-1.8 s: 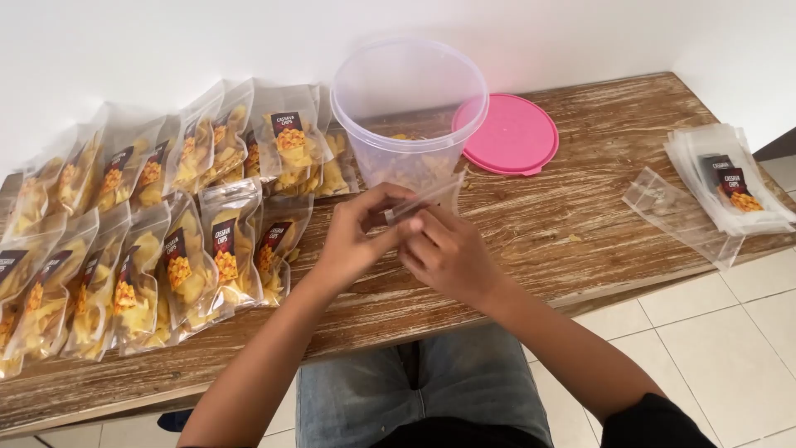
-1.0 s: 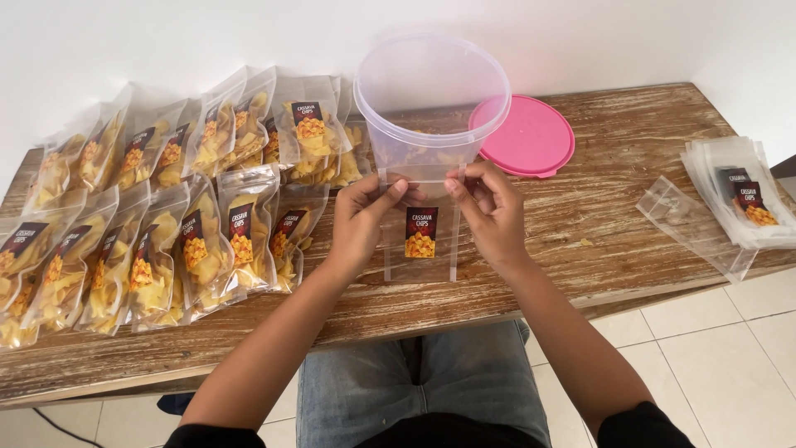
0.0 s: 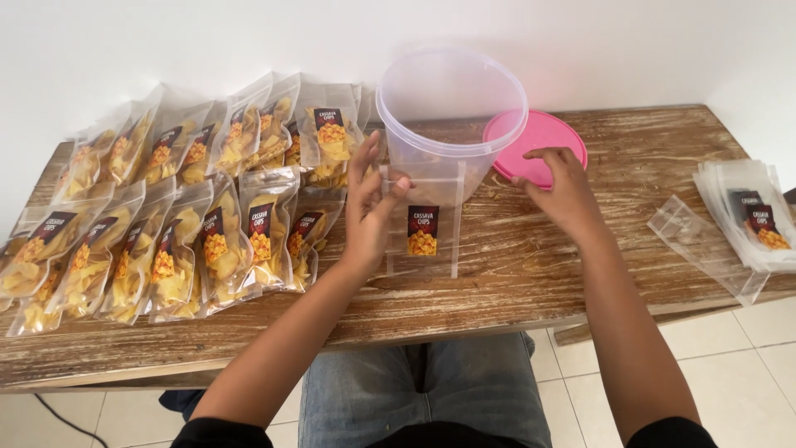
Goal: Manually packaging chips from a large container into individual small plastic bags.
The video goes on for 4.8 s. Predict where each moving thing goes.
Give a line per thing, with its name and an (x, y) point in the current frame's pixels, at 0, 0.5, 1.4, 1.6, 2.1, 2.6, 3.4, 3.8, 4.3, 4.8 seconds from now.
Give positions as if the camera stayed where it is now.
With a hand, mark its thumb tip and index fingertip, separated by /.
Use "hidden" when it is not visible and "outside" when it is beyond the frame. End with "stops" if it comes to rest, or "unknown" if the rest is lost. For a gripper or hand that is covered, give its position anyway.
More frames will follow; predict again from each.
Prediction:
small clear zip bag with cassava chips label: (423, 224) (431, 230) (466, 209) (448, 209) (453, 202) (464, 221) (459, 215) (438, 209) (417, 212) (418, 218)
clear plastic tub with chip crumbs: (448, 128) (445, 129) (516, 111) (519, 106) (583, 102) (634, 102) (673, 106) (691, 88) stops
round pink lid: (536, 147) (535, 147) (586, 154) (586, 154) (636, 143) (688, 134) (721, 131) (668, 135) stops
left hand: (403, 176)/(410, 181) (423, 184)/(428, 189) (455, 165)/(458, 159) (428, 167)/(423, 141) (433, 165)/(436, 163) (447, 182)/(453, 182) (435, 177)/(442, 177) (418, 170)/(422, 169) (399, 167)/(407, 164) (403, 169)/(403, 164)
right hand: (520, 183)/(526, 156) (530, 190)/(536, 179) (502, 139)/(536, 115) (512, 135)/(549, 119) (589, 129)/(631, 116) (639, 128)/(678, 115) (684, 127)/(727, 107) (537, 128)/(554, 113) (434, 166)/(446, 133) (433, 169)/(439, 162)

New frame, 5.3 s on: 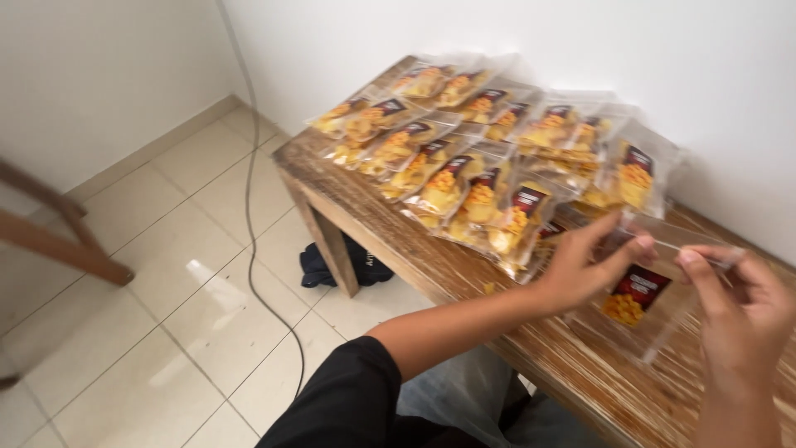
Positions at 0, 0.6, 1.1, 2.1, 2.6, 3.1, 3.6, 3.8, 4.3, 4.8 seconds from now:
small clear zip bag with cassava chips label: (636, 291) (609, 293) (608, 289) (669, 362) (699, 368) (675, 323) (672, 312) (672, 315) (688, 317) (679, 313)
clear plastic tub full of chips: hidden hidden hidden outside outside (792, 252) (779, 234) (783, 235) outside outside
left hand: (646, 242)/(652, 243) (612, 247)/(610, 247) (607, 240)/(607, 245) (708, 318)/(732, 309) (748, 330)/(774, 300) (703, 270)/(717, 229) (701, 261)/(714, 221) (701, 265)/(718, 243) (710, 269)/(720, 217) (697, 259)/(711, 215)
right hand: (685, 251)/(694, 250) (640, 254)/(678, 231) outside outside (778, 374)/outside (728, 298)/outside (720, 287)/outside (735, 293)/outside outside outside

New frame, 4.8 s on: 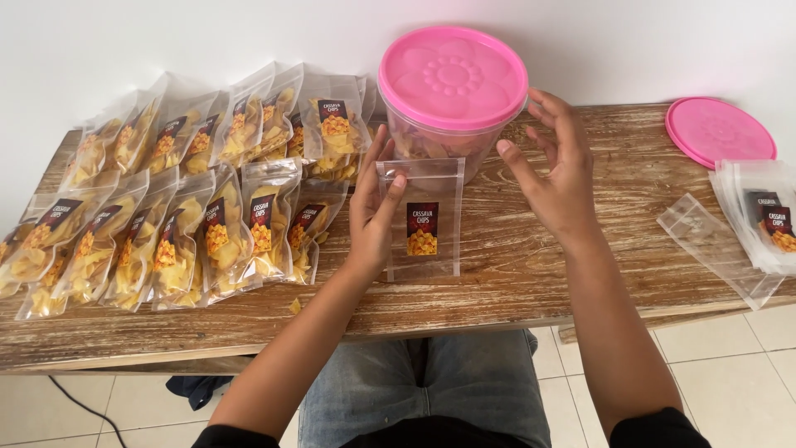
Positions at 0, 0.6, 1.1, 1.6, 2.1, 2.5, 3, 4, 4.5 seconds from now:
small clear zip bag with cassava chips label: (423, 221) (420, 221) (424, 227) (425, 220) (450, 215) (441, 203) (438, 206) (428, 203) (430, 205)
round pink lid with flower pattern: (453, 77) (453, 77) (446, 86) (451, 79) (456, 78) (452, 77) (446, 80) (433, 77) (433, 78)
left hand: (400, 175)/(388, 132) (400, 178)/(390, 136) (417, 184)/(406, 138) (418, 172)/(395, 120) (442, 173)/(453, 161) (426, 157)/(404, 114) (424, 166)/(416, 124) (413, 163)/(394, 123) (418, 165)/(410, 129)
right hand: (500, 143)/(531, 89) (531, 62)/(543, 35) (384, 64)/(380, 54) (365, 63)/(376, 60) (512, 62)/(510, 70) (499, 113)/(496, 127) (527, 88)/(530, 81) (463, 138)/(464, 103) (461, 133)/(468, 116)

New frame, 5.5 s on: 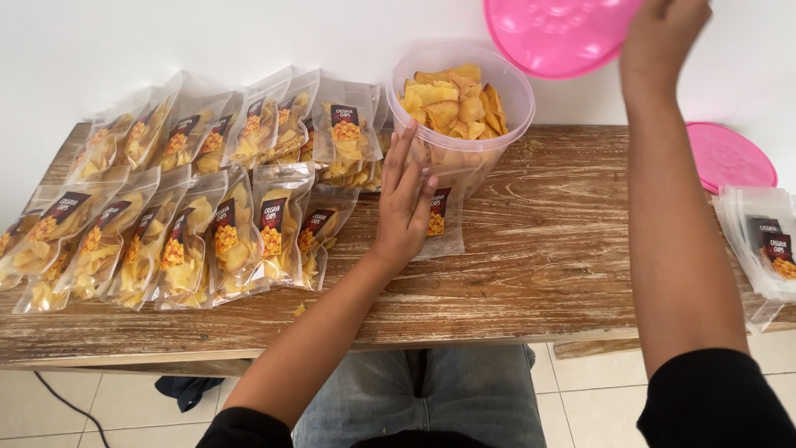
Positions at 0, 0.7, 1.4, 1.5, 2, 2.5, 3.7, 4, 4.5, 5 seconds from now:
small clear zip bag with cassava chips label: (438, 209) (437, 204) (437, 209) (438, 214) (453, 226) (454, 223) (444, 228) (443, 227) (409, 202) (401, 212)
round pink lid with flower pattern: (562, 17) (579, 157) (570, 160) stops
left hand: (432, 176)/(436, 182) (405, 160)/(415, 163) (409, 164)/(421, 168) (411, 166)/(422, 171) (439, 179)/(446, 186) (458, 190)/(442, 221) (449, 181)/(462, 207) (451, 181)/(463, 208) (457, 199)/(458, 224) (474, 214)/(469, 242)
right hand: outside/(656, 2) (640, 158)/(638, 158) (613, 147)/(632, 138) (637, 119)/(637, 114) (482, 183)/(488, 157) (478, 189)/(481, 167) (468, 203)/(466, 193) (468, 204)/(466, 191) (467, 204)/(465, 185) (472, 212)/(474, 197)

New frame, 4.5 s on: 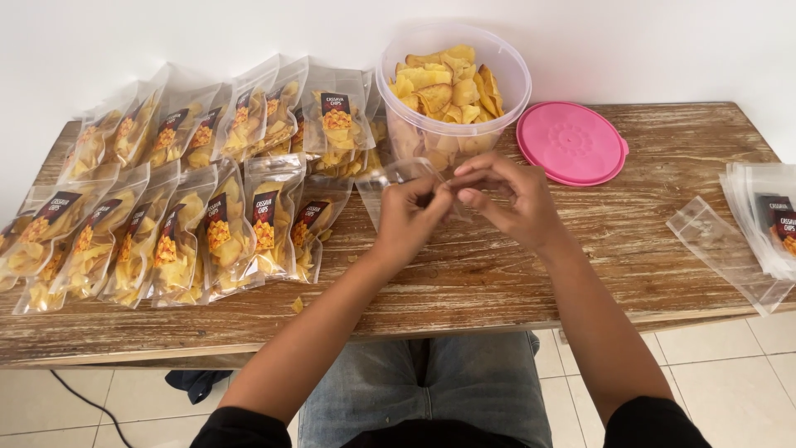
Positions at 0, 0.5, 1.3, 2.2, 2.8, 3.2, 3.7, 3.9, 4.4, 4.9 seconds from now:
small clear zip bag with cassava chips label: (400, 193) (393, 204) (443, 216) (438, 186) (436, 181) (437, 181) (437, 176) stops
yellow cassava chip: hidden hidden hidden (426, 72) (472, 139) hidden hidden hidden hidden hidden
small bunch of yellow cassava chips: hidden hidden hidden hidden hidden hidden hidden (457, 69) (489, 52) (466, 59)
left hand: (450, 188)/(452, 213) (467, 202)/(463, 232) (492, 207)/(480, 152) (473, 182)/(425, 150) (474, 178)/(422, 146) (472, 179)/(419, 146) (471, 178)/(420, 143) (469, 176)/(419, 142) (469, 172)/(414, 139) (465, 171)/(412, 138)
right hand: (459, 193)/(457, 174) (467, 200)/(467, 185) (479, 222)/(483, 212) (442, 80)/(445, 71) (497, 128)/(479, 129) (428, 152)/(429, 145) (450, 104)/(463, 70) (455, 100)/(467, 64) (499, 51)/(499, 12) (476, 62)/(472, 27)

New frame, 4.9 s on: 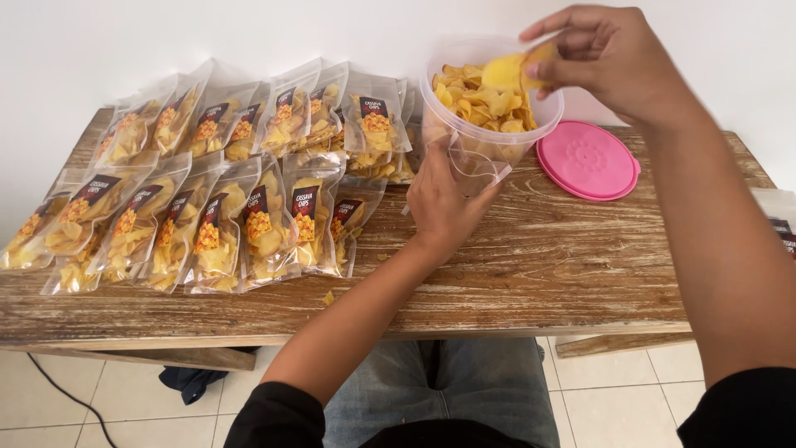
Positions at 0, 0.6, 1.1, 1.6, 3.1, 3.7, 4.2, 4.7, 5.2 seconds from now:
small bunch of yellow cassava chips: (515, 71) (475, 179) (474, 186) (471, 192) hidden hidden hidden hidden hidden
yellow cassava chip: hidden hidden hidden (526, 73) (481, 150) hidden hidden hidden hidden
oval yellow cassava chip: hidden hidden hidden hidden hidden hidden hidden (460, 68) (507, 60)
left hand: (500, 177)/(451, 143) (507, 182)/(451, 139) (518, 185)/(477, 136) (516, 185)/(465, 134) (503, 183)/(453, 139) (499, 191)/(460, 144) (495, 173)/(442, 138) (506, 177)/(437, 139) (505, 174)/(434, 138)
right hand: (527, 74)/(523, 43) (495, 153)/(478, 138) (504, 124)/(485, 103) (536, 93)/(527, 88) (485, 165)/(484, 137) (478, 185)/(467, 191) (523, 79)/(526, 70) (471, 80)/(481, 57) (522, 41)/(530, 38)

